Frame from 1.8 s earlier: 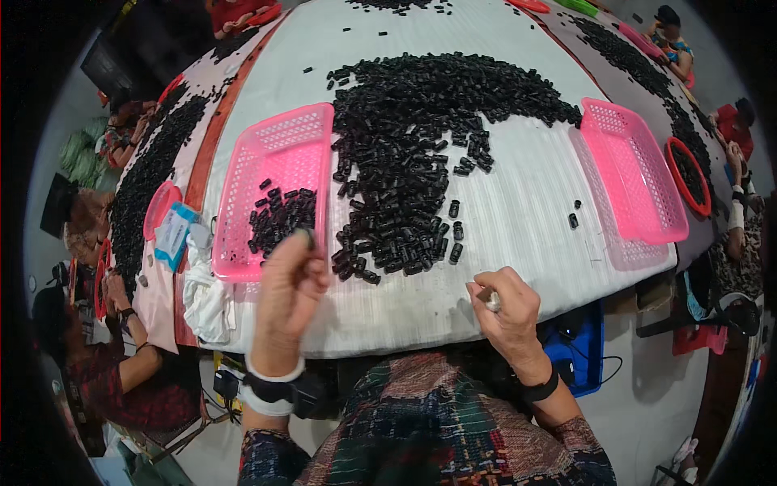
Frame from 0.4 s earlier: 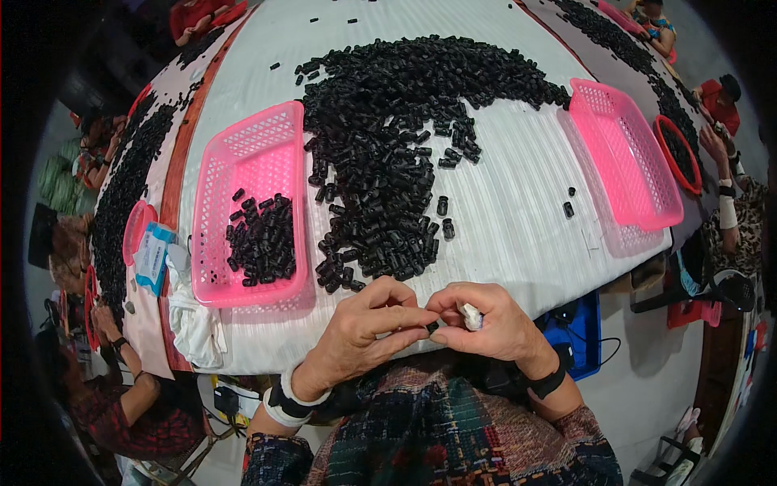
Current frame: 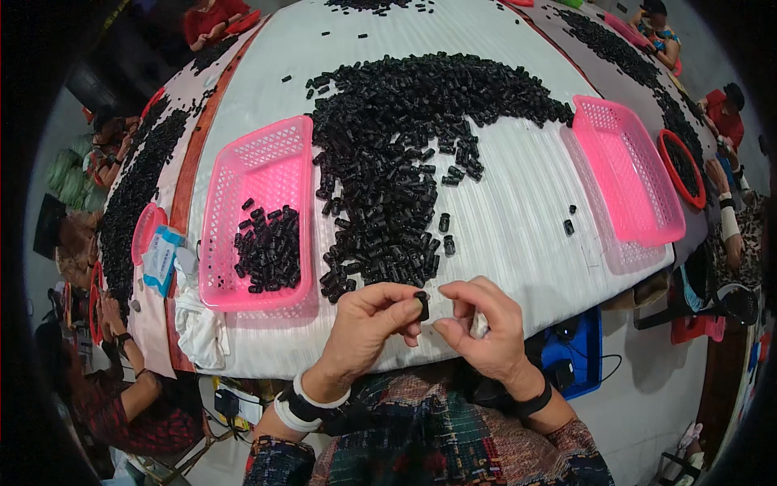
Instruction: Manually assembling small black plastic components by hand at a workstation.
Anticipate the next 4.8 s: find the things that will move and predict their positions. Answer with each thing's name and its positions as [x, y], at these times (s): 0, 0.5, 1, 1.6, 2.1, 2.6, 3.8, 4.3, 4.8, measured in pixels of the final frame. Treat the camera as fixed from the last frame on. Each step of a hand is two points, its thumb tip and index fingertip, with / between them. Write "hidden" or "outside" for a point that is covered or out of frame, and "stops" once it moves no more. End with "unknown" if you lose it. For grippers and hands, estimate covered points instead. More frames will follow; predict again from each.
small knife with white-wrapped handle: [478, 324] [472, 348] [475, 355] [478, 354] [475, 358] [475, 337] [444, 317] [444, 312] [437, 314]
small black plastic part: [421, 305] [442, 304] [446, 306] [450, 307] [448, 313] [437, 324] stops
left hand: [419, 314]/[424, 300] [429, 299]/[446, 301] [431, 303]/[445, 297] [436, 303]/[449, 300] [433, 308]/[447, 306] [424, 316]/[436, 314] stops
right hand: [435, 325]/[440, 295] [445, 325]/[454, 296] [451, 326]/[459, 308] [451, 331]/[463, 309] [448, 334]/[458, 318] [455, 339]/[463, 328] [445, 314]/[457, 320] [449, 306]/[453, 312] [440, 307]/[452, 315]

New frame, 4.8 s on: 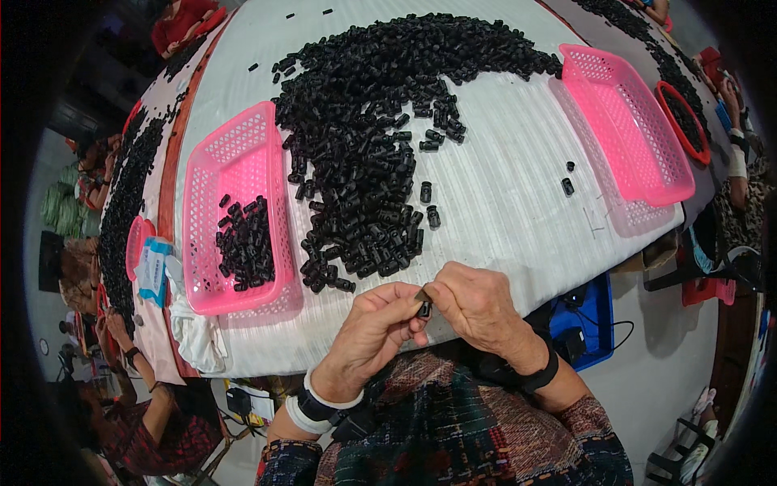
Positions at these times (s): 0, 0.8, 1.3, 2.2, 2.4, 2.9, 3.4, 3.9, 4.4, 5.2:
small knife with white-wrapped handle: [426, 295] [451, 331] [459, 326] [392, 309] [396, 303] [472, 270] [455, 259] [465, 304] [473, 311] [461, 333]
small black plastic part: [425, 306] [424, 287] [435, 284] hidden hidden hidden hidden hidden hidden hidden
small black plastic part: hidden hidden hidden hidden hidden [455, 251] [459, 245] [430, 299] [413, 299] [424, 298]
left hand: [414, 297]/[425, 299] [412, 281]/[427, 289] [417, 278]/[434, 277] [231, 258]/[234, 252] [234, 254]/[236, 247] [246, 266]/[251, 260] [369, 283]/[377, 281] [412, 309]/[411, 287] [409, 305]/[416, 291] [412, 295]/[426, 285]
right hand: [427, 288]/[443, 295] [428, 307]/[433, 282] [431, 304]/[443, 281] [410, 308]/[387, 281] [417, 303]/[396, 276] [466, 272]/[463, 246] [459, 271]/[464, 240] [432, 319]/[429, 285] [433, 319]/[432, 286] [432, 312]/[437, 294]

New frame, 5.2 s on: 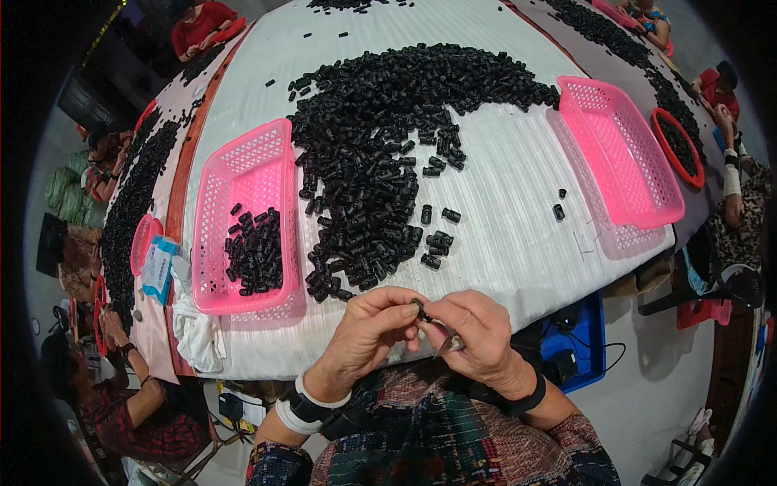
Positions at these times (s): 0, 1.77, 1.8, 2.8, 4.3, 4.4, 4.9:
small knife with white-wrapped handle: [453, 343] [457, 345] [456, 343] [453, 344] [427, 305] [426, 304] [431, 298]
right hand: [427, 324]/[432, 305] [431, 325]/[438, 299] [430, 326]/[438, 300] [425, 322]/[432, 303] [430, 297]/[436, 305] stops

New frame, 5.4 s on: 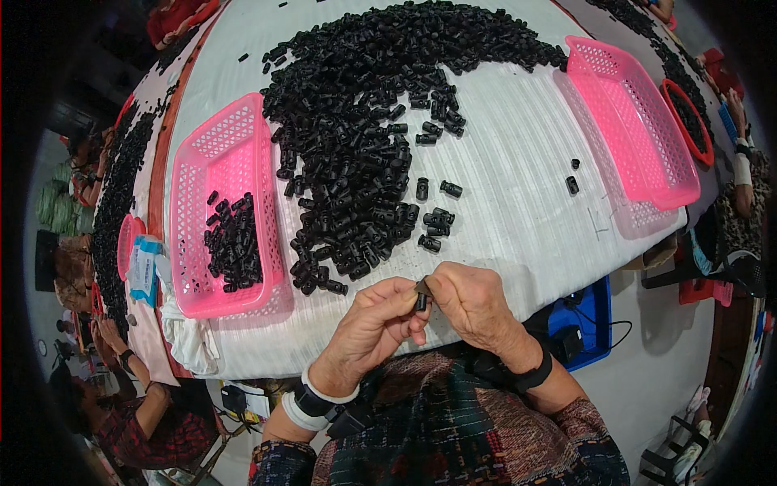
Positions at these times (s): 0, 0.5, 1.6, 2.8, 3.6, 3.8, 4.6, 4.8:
small knife with white-wrapped handle: [426, 288] [418, 290] [451, 348] [427, 252] [457, 299] [452, 311] [451, 339] [451, 338]
small black plastic part: [429, 243] [429, 243] [429, 243] [428, 238] [418, 280] [416, 284] [418, 290] [420, 291]
left hand: [408, 291]/[421, 295] [402, 290]/[414, 292] [404, 296]/[421, 297] [337, 286]/[349, 281] [406, 284]/[417, 275] [400, 283]/[416, 281] [405, 287]/[422, 287] [404, 287]/[421, 286]
right hand: [426, 280]/[434, 290] [421, 282]/[435, 291] [423, 315]/[428, 305] [433, 264]/[445, 254] [421, 304]/[430, 280] [423, 297]/[425, 278] [422, 313]/[427, 297] [420, 311]/[431, 292]

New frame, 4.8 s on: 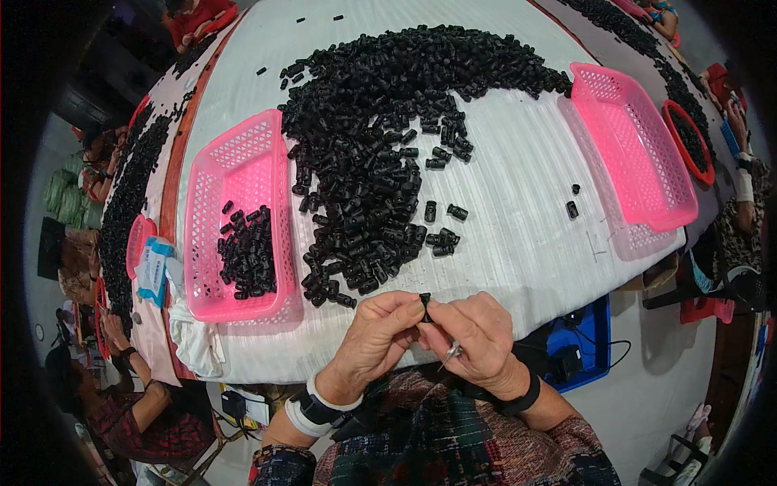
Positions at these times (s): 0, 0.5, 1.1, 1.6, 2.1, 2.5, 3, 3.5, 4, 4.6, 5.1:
small knife with white-wrapped handle: [453, 351] [459, 335] [436, 306] [425, 307] [431, 302] [427, 305] [463, 304] [447, 351] [455, 350] [440, 354] [462, 339]
small black plastic part: [425, 306] [426, 305] [433, 313] [424, 311] [428, 312] [424, 312] [419, 301] [421, 306] [420, 309] [360, 318] [422, 324]
left hand: [410, 303]/[426, 302] [412, 299]/[426, 302] [419, 305]/[430, 312] [412, 301]/[424, 306] [417, 303]/[425, 309] [414, 303]/[422, 308] [409, 296]/[422, 303] [409, 299]/[425, 301] [407, 299]/[422, 301] [345, 308]/[357, 308] [403, 313]/[416, 308]
right hand: [425, 325]/[435, 307] [431, 326]/[442, 316] [440, 298]/[441, 305] [430, 300]/[441, 308] [435, 296]/[441, 303] [429, 298]/[442, 306] [439, 307]/[448, 300] [424, 324]/[431, 306] [424, 329]/[438, 323] [406, 346]/[407, 306] [422, 342]/[424, 304]

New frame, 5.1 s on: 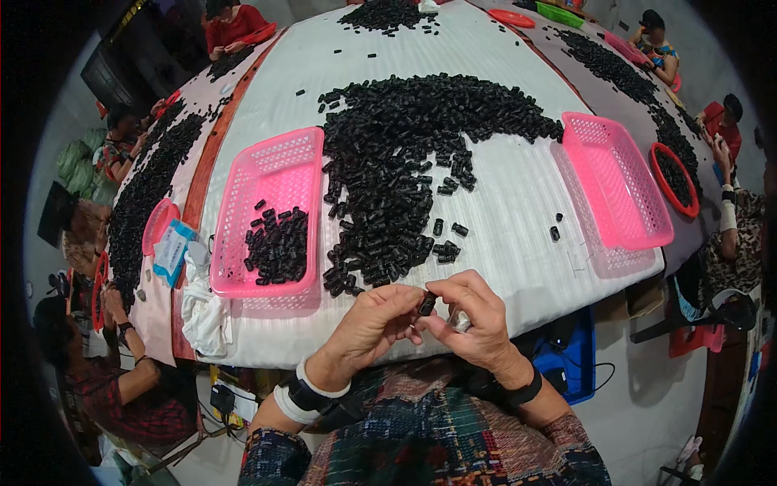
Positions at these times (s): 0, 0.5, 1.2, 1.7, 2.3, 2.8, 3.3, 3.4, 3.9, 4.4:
small knife with white-wrapped handle: [459, 320] [476, 312] [479, 281] [466, 278] [452, 277] [458, 299] [480, 292] [478, 291] [444, 308] [443, 316]
small black plastic part: [427, 304] [441, 297] [266, 249] hidden hidden hidden hidden hidden hidden hidden
small black plastic part: [446, 258] [446, 258] [446, 258] [446, 258] [452, 262] [425, 277] [441, 283] [441, 285] [428, 270] [427, 268]
left hand: [412, 297]/[421, 296] [426, 298]/[433, 292] [254, 249]/[259, 248] [282, 244]/[289, 241] [411, 273]/[418, 274] [421, 275]/[428, 277] [435, 287]/[444, 287] [433, 285]/[443, 288] [422, 271]/[438, 277] [420, 272]/[430, 282]
right hand: [425, 322]/[430, 286] [440, 312]/[441, 280] [462, 278]/[466, 261] [461, 280]/[461, 262] [454, 287]/[460, 269] [445, 300]/[444, 281] [451, 289]/[455, 282] [449, 290]/[452, 284] [431, 294]/[441, 263] [436, 294]/[436, 271]

